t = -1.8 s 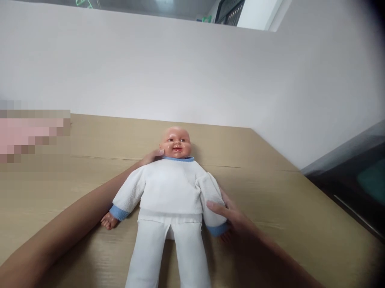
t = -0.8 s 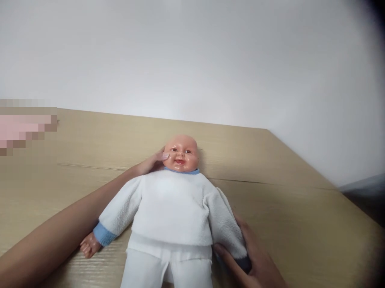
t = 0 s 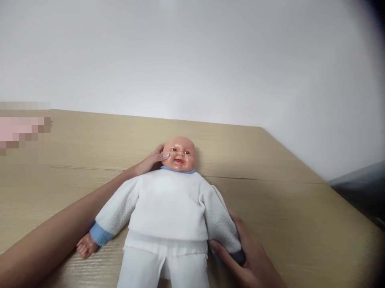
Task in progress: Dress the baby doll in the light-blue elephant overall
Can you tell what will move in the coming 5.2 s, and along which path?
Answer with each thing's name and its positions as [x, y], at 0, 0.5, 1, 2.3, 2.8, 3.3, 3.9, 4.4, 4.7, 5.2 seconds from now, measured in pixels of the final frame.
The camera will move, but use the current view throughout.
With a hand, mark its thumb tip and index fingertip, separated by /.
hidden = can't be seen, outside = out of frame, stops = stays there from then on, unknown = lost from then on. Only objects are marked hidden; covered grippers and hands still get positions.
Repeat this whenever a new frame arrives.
left hand: [170, 153]/[175, 146] [169, 152]/[174, 148] [169, 151]/[171, 144] outside outside unknown
right hand: [215, 238]/[215, 208] [214, 239]/[213, 205] [212, 234]/[213, 204] outside outside unknown

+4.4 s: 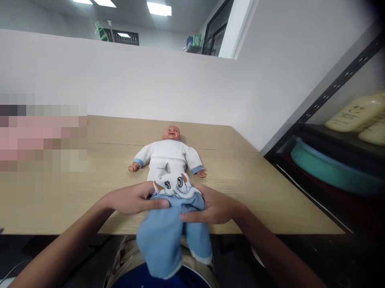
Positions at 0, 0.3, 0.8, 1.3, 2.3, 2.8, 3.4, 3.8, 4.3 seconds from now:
light-blue elephant overall: [173, 219] [178, 223] [170, 216] [175, 214] [170, 189] [164, 204] [165, 195] [169, 182] [173, 182]
left hand: [170, 208]/[177, 200] [159, 225]/[176, 209] [143, 223]/[158, 208] [160, 206]/[166, 204] [161, 184]/[158, 175] [158, 194]/[156, 197] [152, 194]/[150, 182] [154, 182]/[156, 176] unknown

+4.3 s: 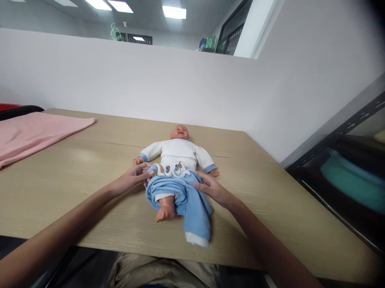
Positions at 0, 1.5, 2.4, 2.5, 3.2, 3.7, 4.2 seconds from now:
light-blue elephant overall: [179, 194] [189, 206] [190, 196] [190, 195] [186, 190] [190, 208] [189, 209]
right hand: [191, 183]/[183, 174] [204, 206]/[191, 198] [204, 197]/[191, 186] [206, 191]/[193, 188] [197, 185]/[197, 178] [196, 211]/[197, 208] [203, 213]/[202, 207]

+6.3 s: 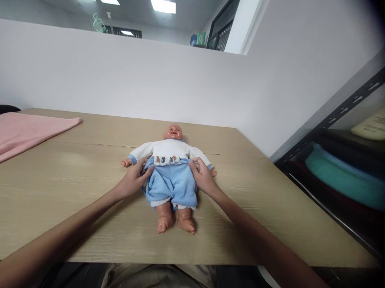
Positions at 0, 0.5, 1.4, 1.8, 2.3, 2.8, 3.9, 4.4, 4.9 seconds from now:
baby doll in white clothes: [171, 158] [171, 158] [171, 158] [171, 161] [173, 154] [175, 153] [177, 151] [176, 152] [175, 154]
light-blue elephant overall: [171, 181] [171, 173] [171, 182] [171, 183] [173, 181] [174, 183] stops
left hand: [155, 167]/[151, 170] [158, 156]/[155, 159] [158, 156]/[155, 161] [159, 158]/[158, 161] [157, 152]/[157, 157] [156, 164]/[158, 163] [154, 154]/[156, 160] [153, 156]/[155, 161] [155, 162]/[156, 161]
right hand: [187, 161]/[189, 165] [185, 153]/[187, 156] [184, 163]/[188, 163] [183, 158]/[186, 162] [191, 156]/[189, 158] [195, 162]/[192, 162] [199, 159]/[193, 161] [200, 158]/[195, 160] unknown

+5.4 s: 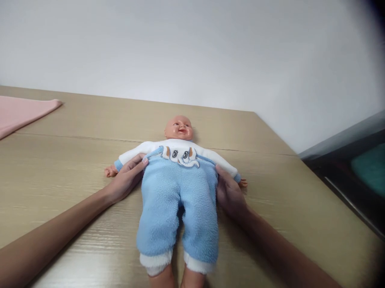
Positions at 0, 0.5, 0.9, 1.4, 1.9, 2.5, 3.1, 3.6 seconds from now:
left hand: [150, 160]/[153, 161] [149, 157]/[149, 164] [148, 158]/[147, 165] [149, 158]/[150, 162] [148, 158]/[149, 161] [146, 158]/[145, 161] [144, 164]/[145, 166] [130, 169]/[129, 165]
right hand: [215, 163]/[209, 162] [212, 165]/[209, 166] [212, 165]/[209, 168] [211, 166]/[208, 167] [207, 167]/[207, 168] [149, 151]/[141, 148] [145, 142]/[133, 137] [158, 145]/[142, 142]

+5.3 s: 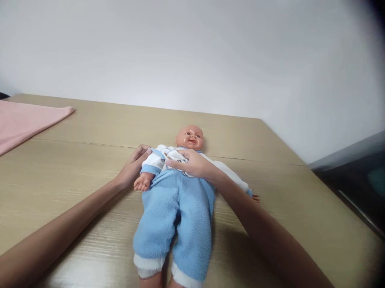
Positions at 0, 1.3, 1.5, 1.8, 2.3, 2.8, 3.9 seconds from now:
right hand: [164, 162]/[170, 164] [175, 155]/[175, 155] [178, 156]/[180, 157] [189, 153]/[196, 159] [219, 180]/[219, 163] [247, 185]/[251, 171] [224, 167]/[216, 173]

